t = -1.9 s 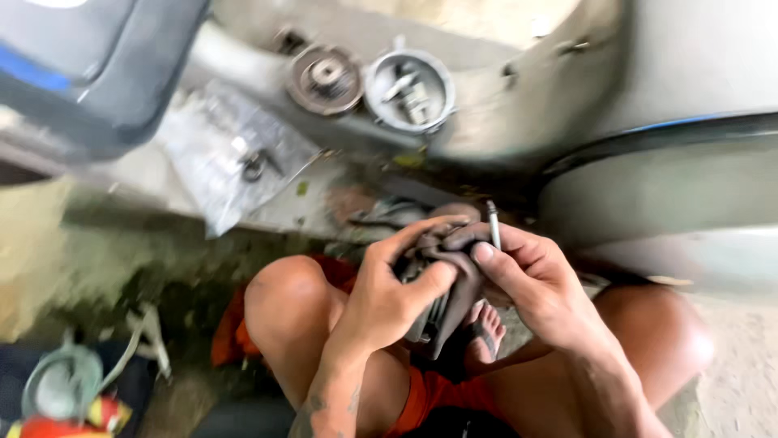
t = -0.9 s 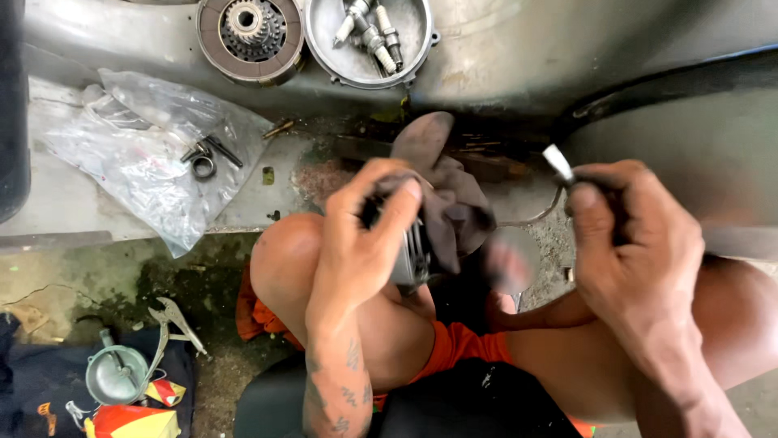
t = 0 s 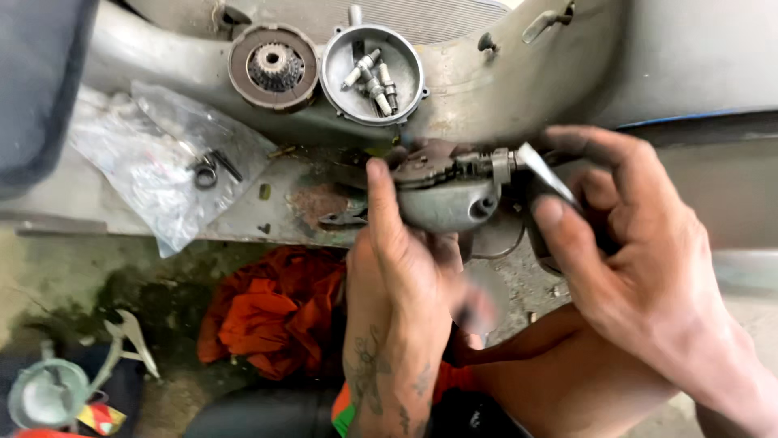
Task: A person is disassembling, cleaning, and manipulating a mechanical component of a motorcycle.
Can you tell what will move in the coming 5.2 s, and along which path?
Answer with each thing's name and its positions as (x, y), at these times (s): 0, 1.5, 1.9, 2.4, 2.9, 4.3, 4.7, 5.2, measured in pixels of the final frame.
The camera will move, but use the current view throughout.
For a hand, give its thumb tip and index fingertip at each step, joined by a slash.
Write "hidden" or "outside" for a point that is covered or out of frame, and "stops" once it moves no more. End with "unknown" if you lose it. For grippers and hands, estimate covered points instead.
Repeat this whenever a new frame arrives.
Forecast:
metal gear selector assembly: (447, 189) (412, 157) (428, 164) (396, 170) (407, 172) (374, 194) (389, 187) (387, 171)
flat-blade screwdriver: (550, 180) (459, 186) (477, 196) (462, 217) (454, 218) (436, 235) (445, 223) (453, 206)
left hand: (373, 172)/(400, 140) (396, 139)/(375, 128) (400, 134)/(386, 113) (350, 142)/(359, 142) (352, 149)/(368, 148) (310, 178)/(337, 172) (324, 174)/(349, 168) (309, 169)/(335, 159)
right hand: (548, 206)/(558, 136) (490, 198)/(471, 194) (513, 213)/(493, 194) (482, 244)/(463, 211) (466, 232)/(449, 214) (448, 253)/(440, 230) (455, 242)/(450, 221) (464, 224)/(452, 211)

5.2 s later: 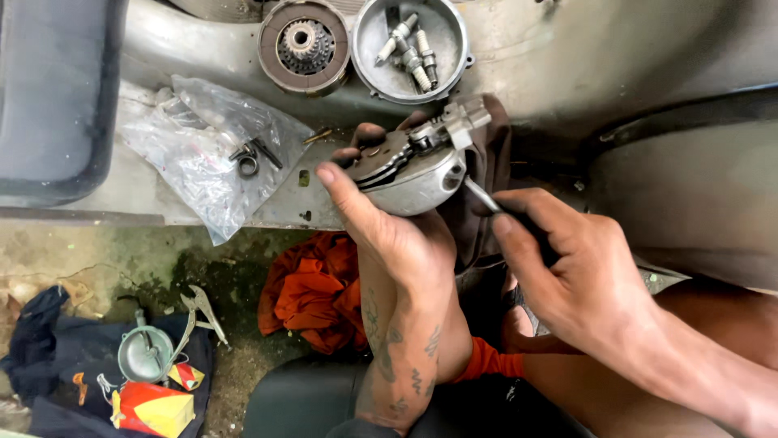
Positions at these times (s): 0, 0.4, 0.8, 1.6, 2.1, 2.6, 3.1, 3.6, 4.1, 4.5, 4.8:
metal gear selector assembly: (413, 168) (427, 178) (440, 165) (427, 166) (426, 187) (423, 186) (417, 186) (392, 145) (423, 212) (430, 217) (504, 191)
flat-blade screwdriver: (491, 202) (497, 220) (503, 191) (502, 187) (490, 225) (478, 234) (471, 235) (543, 149) (546, 164) (531, 190) (601, 104)
left hand: (327, 172)/(355, 157) (345, 158)/(386, 157) (350, 165)/(390, 148) (324, 170)/(375, 148) (323, 154)/(390, 153) (308, 164)/(387, 152) (315, 176)/(381, 154) (326, 158)/(339, 120) (342, 188)/(370, 149) (338, 200)/(380, 183) (431, 148)/(502, 85)
right hand: (504, 224)/(491, 207) (510, 238)/(500, 212) (516, 207)/(500, 198) (520, 203)/(505, 174) (519, 235)/(517, 216) (508, 251)/(508, 230) (482, 249)/(474, 227) (536, 171)/(529, 184) (509, 213)/(526, 157) (508, 247)/(506, 165) (609, 164)/(565, 147)

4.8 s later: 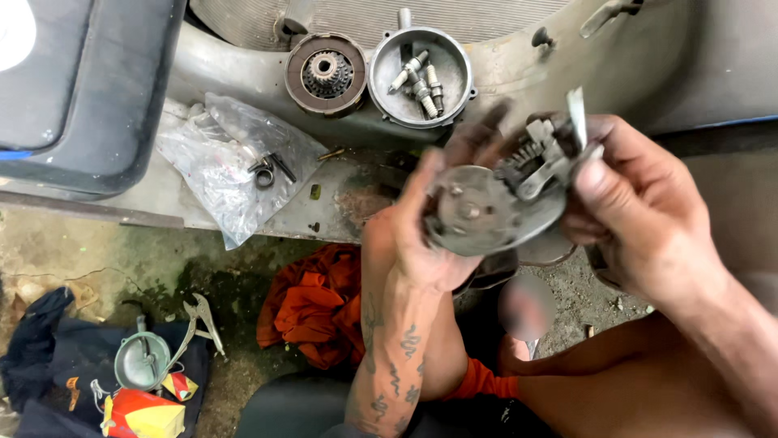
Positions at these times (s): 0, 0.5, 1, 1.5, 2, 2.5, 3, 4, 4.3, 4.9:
metal gear selector assembly: (498, 197) (502, 159) (450, 176) (393, 197) (435, 216) (449, 209) (460, 203) (451, 206) stops
flat-blade screwdriver: (579, 124) (568, 159) (517, 166) (452, 185) (481, 200) (495, 201) (509, 192) (515, 212) stops
left hand: (436, 158)/(499, 108) (487, 171)/(465, 112) (370, 187)/(419, 143) (307, 205)/(365, 165) (365, 156)/(421, 176) (414, 160)/(441, 169) (415, 159)/(448, 163) (407, 156)/(440, 165) (409, 156)/(442, 164) (403, 159)/(436, 164)
right hand: (585, 173)/(550, 160) (533, 195)/(558, 151) (479, 229)/(504, 140) (404, 244)/(450, 162) (435, 258)/(477, 181) (449, 255)/(493, 188) (456, 251)/(515, 170) (459, 249)/(506, 178) (456, 255)/(512, 171) (459, 243)/(519, 164)

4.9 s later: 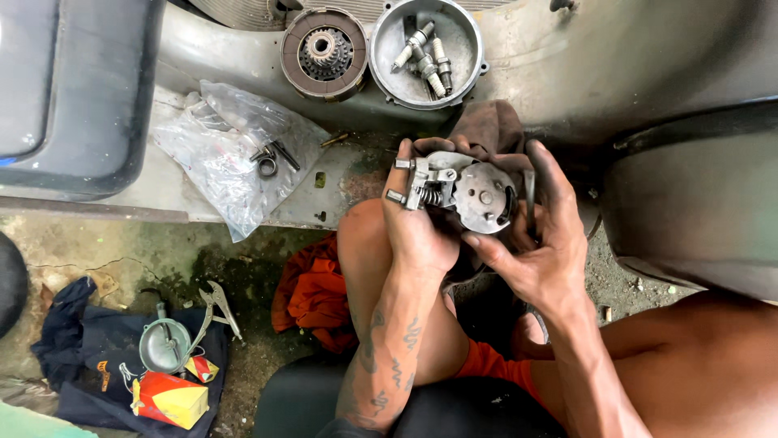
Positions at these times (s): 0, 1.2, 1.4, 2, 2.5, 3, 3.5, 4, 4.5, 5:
flat-blade screwdriver: (530, 198) (524, 202) (529, 195) (536, 194) (537, 194) (535, 205) (546, 205) stops
left hand: (408, 144)/(443, 149) (420, 145)/(455, 150) (419, 146)/(456, 146) (394, 139)/(453, 149) (384, 144)/(440, 148) (389, 145)/(444, 147) (395, 143)/(452, 146) (397, 142)/(452, 149) stops
right hand: (470, 234)/(536, 147) (466, 236)/(530, 179) (474, 232)/(536, 163) (508, 206)/(509, 180) (510, 195)/(509, 185) (515, 196)/(512, 196) (521, 191)/(516, 196) (517, 195)/(517, 204) (517, 194)/(520, 214) (516, 192)/(522, 220)

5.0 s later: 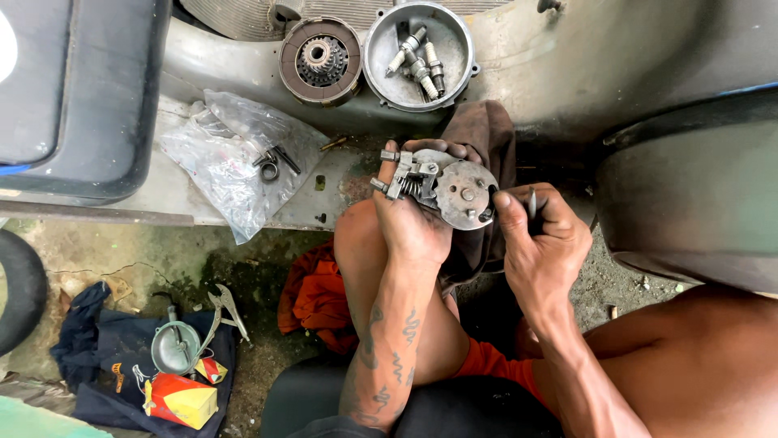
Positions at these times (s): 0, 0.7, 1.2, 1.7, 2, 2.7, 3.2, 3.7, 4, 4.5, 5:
metal gear selector assembly: (445, 190) (454, 191) (461, 202) (442, 180) (448, 184) (457, 181) (458, 190) (473, 185) (474, 183) (499, 179) (472, 195)
flat-blade screwdriver: (532, 206) (539, 199) (546, 201) (521, 193) (509, 196) (511, 203) (512, 206) (528, 207) (529, 207) (552, 208) (530, 216)
left hand: (391, 141)/(442, 148) (396, 143)/(448, 150) (417, 144)/(460, 161) (395, 146)/(427, 143) (398, 150)/(432, 147) (406, 150)/(436, 150) (414, 148)/(443, 155) (415, 152)/(460, 148) (411, 143)/(466, 142) (449, 177)/(482, 134) (403, 143)/(469, 151)
right hand: (502, 188)/(510, 215) (506, 181)/(514, 215) (510, 187)/(518, 219) (496, 194)/(505, 178) (483, 207)/(505, 181) (487, 201)/(511, 201) (455, 242)/(497, 159) (474, 223)/(520, 174) (469, 220)/(514, 161) (500, 229)/(534, 163) (462, 243)/(511, 170)

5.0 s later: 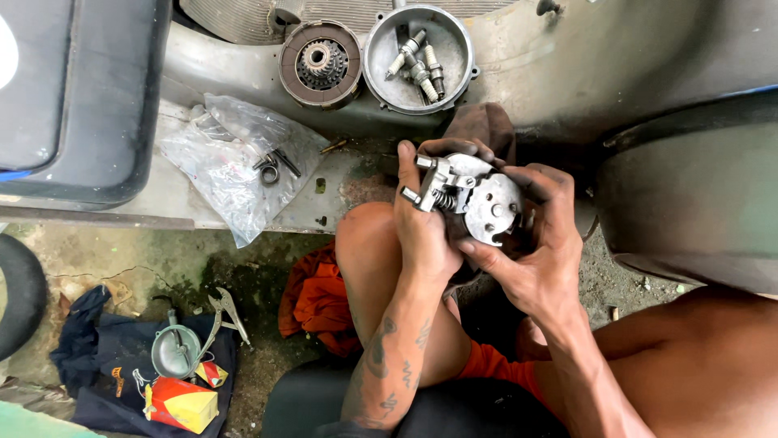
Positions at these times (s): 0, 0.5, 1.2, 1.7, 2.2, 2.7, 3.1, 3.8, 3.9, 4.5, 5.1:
metal gear selector assembly: (472, 198) (466, 198) (464, 196) (459, 198) (468, 195) (496, 171) (514, 186) (529, 179) (529, 180) (506, 174) (514, 189)
flat-blade screwdriver: (530, 219) (524, 218) (524, 216) (520, 220) (520, 213) hidden hidden hidden hidden hidden (579, 214)
left hand: (403, 146)/(468, 155) (398, 146)/(462, 154) (399, 145)/(458, 152) (399, 144)/(453, 154) (409, 146)/(460, 153) (457, 169)/(475, 127) (520, 202)/(512, 123) (532, 190)/(539, 132) (533, 191)/(542, 136) (494, 189)/(502, 126) (468, 198)/(477, 142)
right hand: (462, 247)/(510, 173) (461, 247)/(503, 172) (461, 244)/(499, 168) (459, 248)/(488, 173) (459, 238)/(510, 182) (507, 208)/(531, 162) (531, 230)/(550, 169) (540, 198)/(564, 177) (542, 200)/(559, 189) (534, 210)/(549, 176) (526, 243)/(547, 164)

